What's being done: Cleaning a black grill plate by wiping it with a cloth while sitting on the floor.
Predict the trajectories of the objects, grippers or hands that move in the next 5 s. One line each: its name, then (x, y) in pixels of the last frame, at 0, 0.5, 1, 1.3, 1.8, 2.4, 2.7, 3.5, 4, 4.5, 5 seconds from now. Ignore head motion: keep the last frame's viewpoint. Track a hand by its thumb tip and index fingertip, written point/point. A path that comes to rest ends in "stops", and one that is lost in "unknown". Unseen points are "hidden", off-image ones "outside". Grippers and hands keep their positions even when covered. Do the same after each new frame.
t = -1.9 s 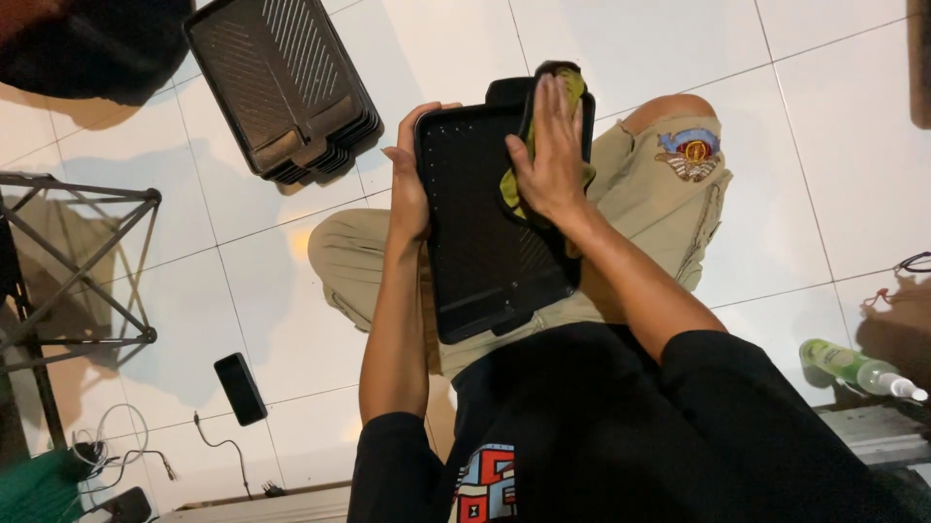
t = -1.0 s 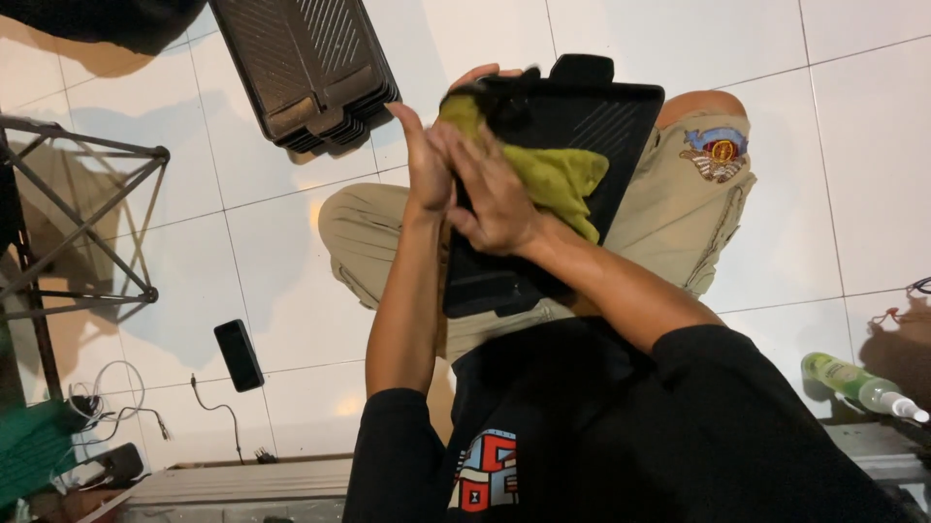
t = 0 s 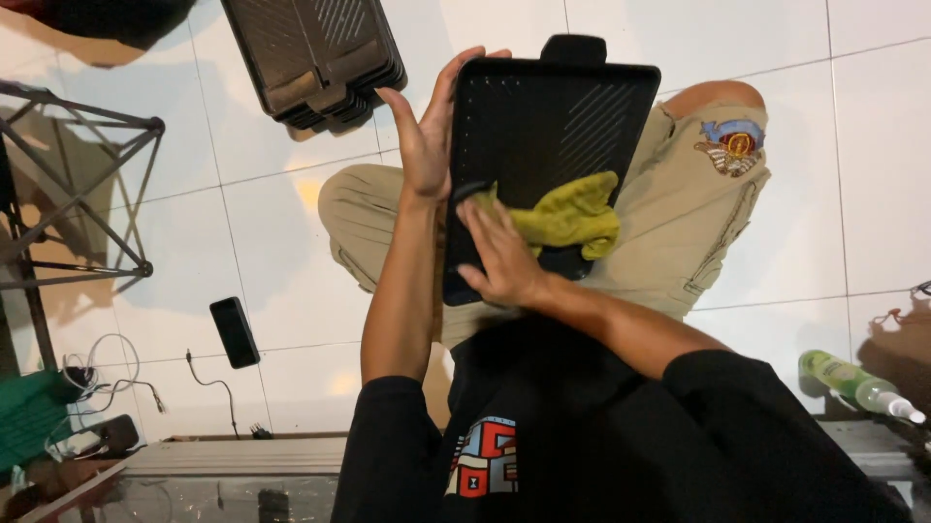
black grill plate: (541, 177) (538, 184) (531, 185) (523, 185) (510, 187) (516, 187) (523, 181) (515, 182) (505, 178) stops
yellow-green and grey cloth: (553, 215) (544, 213) (541, 213) (590, 186) (590, 185) (596, 179) (589, 136) (590, 184) (584, 184) (573, 182) (573, 196)
left hand: (378, 102)/(482, 51) (369, 108)/(473, 68) (408, 103)/(457, 68) (446, 100)/(459, 67) (428, 107)/(437, 78) (443, 108)/(455, 76) (444, 109)/(457, 78) (438, 112)/(449, 81) (427, 111)/(434, 82) (426, 116)/(433, 84) (419, 124)/(426, 90)
right hand: (462, 269)/(468, 209) (451, 235)/(459, 173) (468, 222)/(466, 173) (582, 134)/(628, 76) (530, 157)/(582, 100) (564, 135)/(616, 85) (546, 127)/(573, 55) (614, 98)/(605, 103) (545, 172)/(583, 127) (568, 160)/(605, 131) (561, 199)/(597, 163)

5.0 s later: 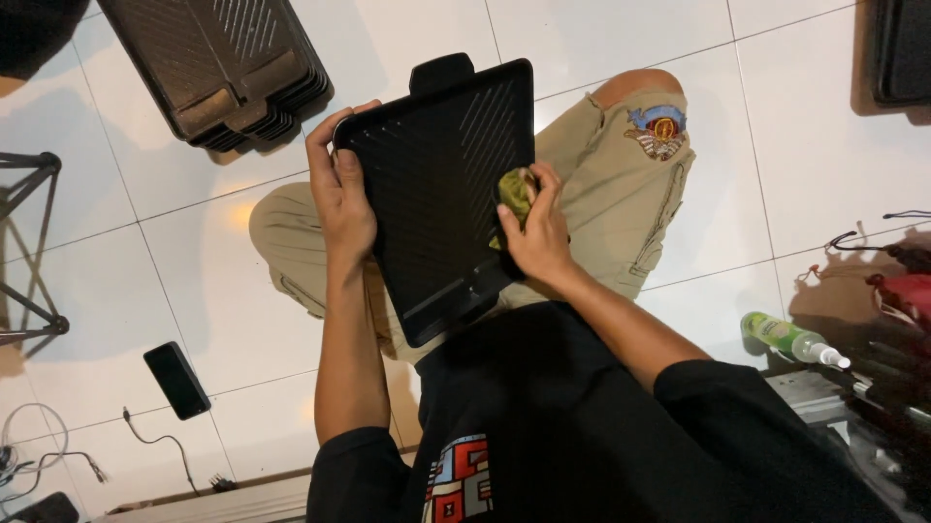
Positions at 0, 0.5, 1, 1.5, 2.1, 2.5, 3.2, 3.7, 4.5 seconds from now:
black grill plate: (439, 196) (444, 197) (461, 203) (428, 197) (472, 164) (453, 177) (473, 189) (477, 189) (466, 199)
yellow-green and grey cloth: (515, 199) (505, 225) (501, 187) (507, 236) hidden hidden (693, 74) (655, 116) (553, 155)
left hand: (342, 147)/(346, 109) (342, 138)/(348, 107) (367, 148)/(372, 113) (332, 147)/(327, 111) (516, 311)/(525, 305) (542, 364)/(555, 319) (345, 183)/(356, 201) (355, 183)/(365, 202) (354, 187)/(364, 200)
right hand: (503, 203)/(534, 165) (443, 273)/(429, 223) (401, 205)/(399, 147) (505, 182)/(522, 143) (643, 89)/(546, 77) (565, 149)/(554, 132) (741, 6)/outside outside (637, 107)/(621, 109)

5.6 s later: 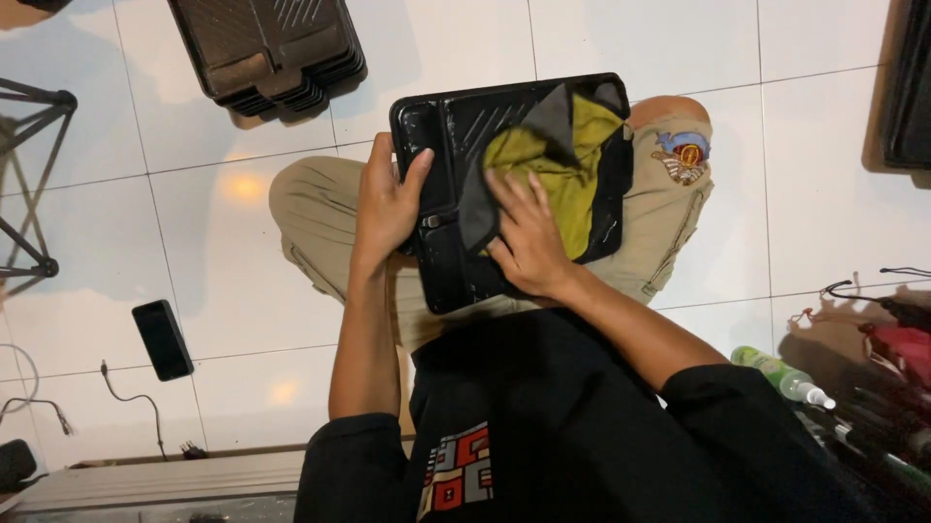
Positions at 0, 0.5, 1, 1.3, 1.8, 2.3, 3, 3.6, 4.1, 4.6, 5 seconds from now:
black grill plate: (512, 192) (515, 194) (520, 191) (524, 188) (524, 182) (530, 183) (542, 185) (551, 187) (548, 184) (547, 194) (557, 190)
yellow-green and grey cloth: (545, 167) (577, 130) (581, 141) (573, 147) (578, 147) (580, 162) (607, 129) (610, 123) (598, 130) (600, 121) (611, 125)
left hand: (429, 150)/(419, 149) (441, 153)/(427, 154) (452, 145)/(438, 145) (459, 144)/(444, 144) (458, 142)/(441, 138) (465, 149)/(446, 137) (478, 159)/(458, 142) (494, 163)/(469, 142) (493, 157)/(469, 132) (496, 165)/(469, 143) (504, 171)/(477, 144)
right hand: (484, 238)/(471, 192) (532, 156)/(537, 144) (516, 175)/(523, 156) (535, 174)/(536, 148) (520, 198)/(520, 178) (519, 221)/(518, 212) (597, 109)/(607, 86) (568, 133)/(566, 134) (517, 201)/(522, 190) (558, 151)/(551, 128) (538, 157)/(543, 135)

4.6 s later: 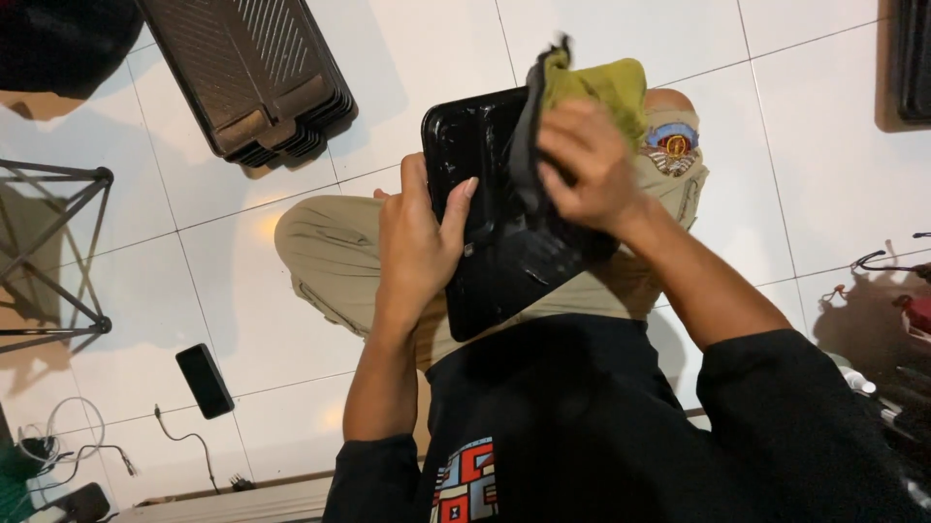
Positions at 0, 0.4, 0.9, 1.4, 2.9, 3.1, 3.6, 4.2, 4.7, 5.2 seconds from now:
black grill plate: (524, 203) (532, 199) (531, 207) (487, 165) (461, 205) (461, 202) (469, 206) (492, 198) stops
yellow-green and grey cloth: (575, 123) (582, 127) (583, 138) (572, 198) (525, 125) (537, 121) (541, 130) (595, 142) (584, 145) (547, 145)
left hand: (470, 183)/(441, 165) (478, 188)/(449, 165) (480, 192)/(452, 179) (407, 164)/(402, 117) (416, 130)/(415, 156) (412, 128)/(413, 153) (415, 137)/(416, 158) (416, 143)/(419, 163) (410, 143)/(413, 159) (410, 139)/(411, 158)
right hand: (538, 158)/(527, 137) (516, 168)/(517, 146) (514, 181)/(518, 165) (587, 98)/(590, 119) (511, 137)/(513, 77) (515, 145)/(515, 72) (548, 135)/(525, 85) (593, 100)/(624, 39) (591, 126)/(600, 48) (515, 137)/(563, 44)

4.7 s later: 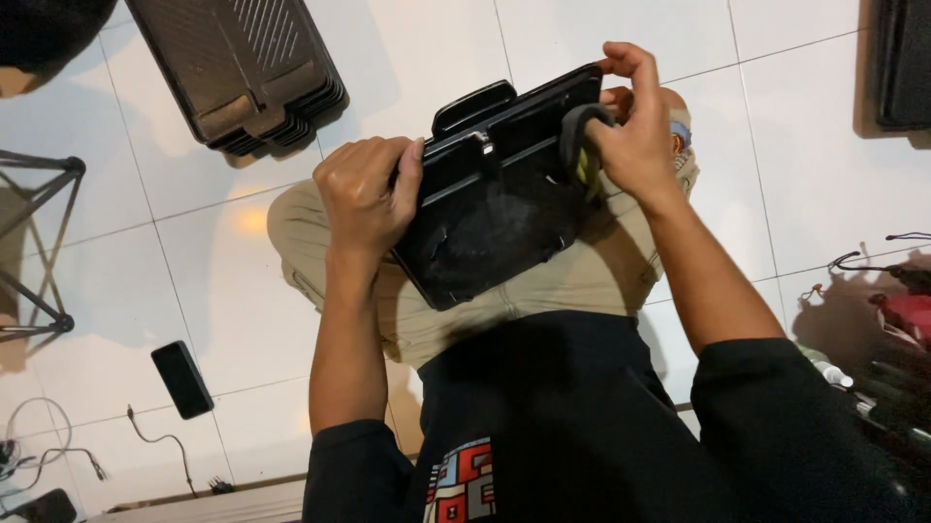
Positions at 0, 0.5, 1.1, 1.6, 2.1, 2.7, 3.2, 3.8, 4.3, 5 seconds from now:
black grill plate: (492, 193) (493, 193) (494, 194) (506, 200) (512, 197) (511, 197) (511, 196) (499, 195) stops
yellow-green and grey cloth: (586, 145) (550, 145) (582, 133) (558, 136) (549, 133) (547, 145) (541, 157) (598, 208) (585, 174) (573, 140)
left hand: (412, 139)/(415, 156) (412, 136)/(413, 155) (411, 142)/(413, 154) (418, 153)/(421, 164) (420, 156)/(421, 164) (421, 162)/(426, 166) (409, 170)/(421, 166) (397, 164)/(414, 164) (405, 152)/(417, 155) (484, 203)/(458, 157)
right hand: (593, 126)/(606, 47) (517, 136)/(569, 42) (575, 80)/(572, 58) (492, 129)/(511, 86) (435, 157)/(445, 107) (474, 146)/(483, 116) (445, 154)/(450, 111) (603, 63)/(577, 71) (577, 142)/(576, 81) (553, 76)/(523, 65)

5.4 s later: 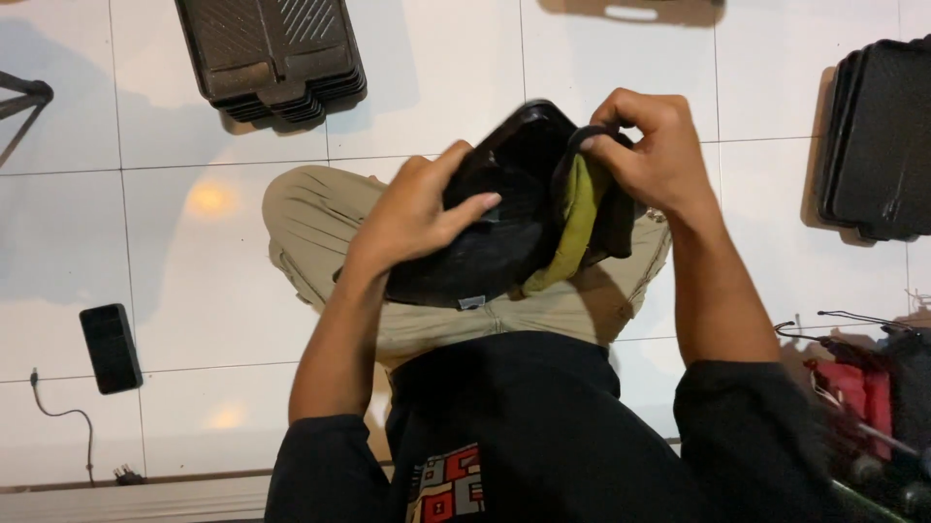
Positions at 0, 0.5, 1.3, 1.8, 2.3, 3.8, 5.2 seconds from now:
black grill plate: (487, 218) (496, 223) (504, 219) (498, 221) (498, 224) (505, 196) (538, 174)
yellow-green and grey cloth: (586, 206) (586, 208) (593, 204) (571, 198) (556, 201) (556, 226) (555, 187)
left hand: (491, 195)/(489, 174) (512, 198)/(488, 179) (507, 195)/(478, 178) (506, 200)/(480, 177) (516, 213)/(502, 170) (482, 179)/(448, 174) (478, 143)/(512, 123)
right hand: (586, 143)/(590, 137) (607, 142)/(591, 141) (603, 131)/(601, 122) (552, 120)/(553, 105) (533, 149)/(550, 103) (570, 184)/(599, 156) (482, 260)/(477, 194)

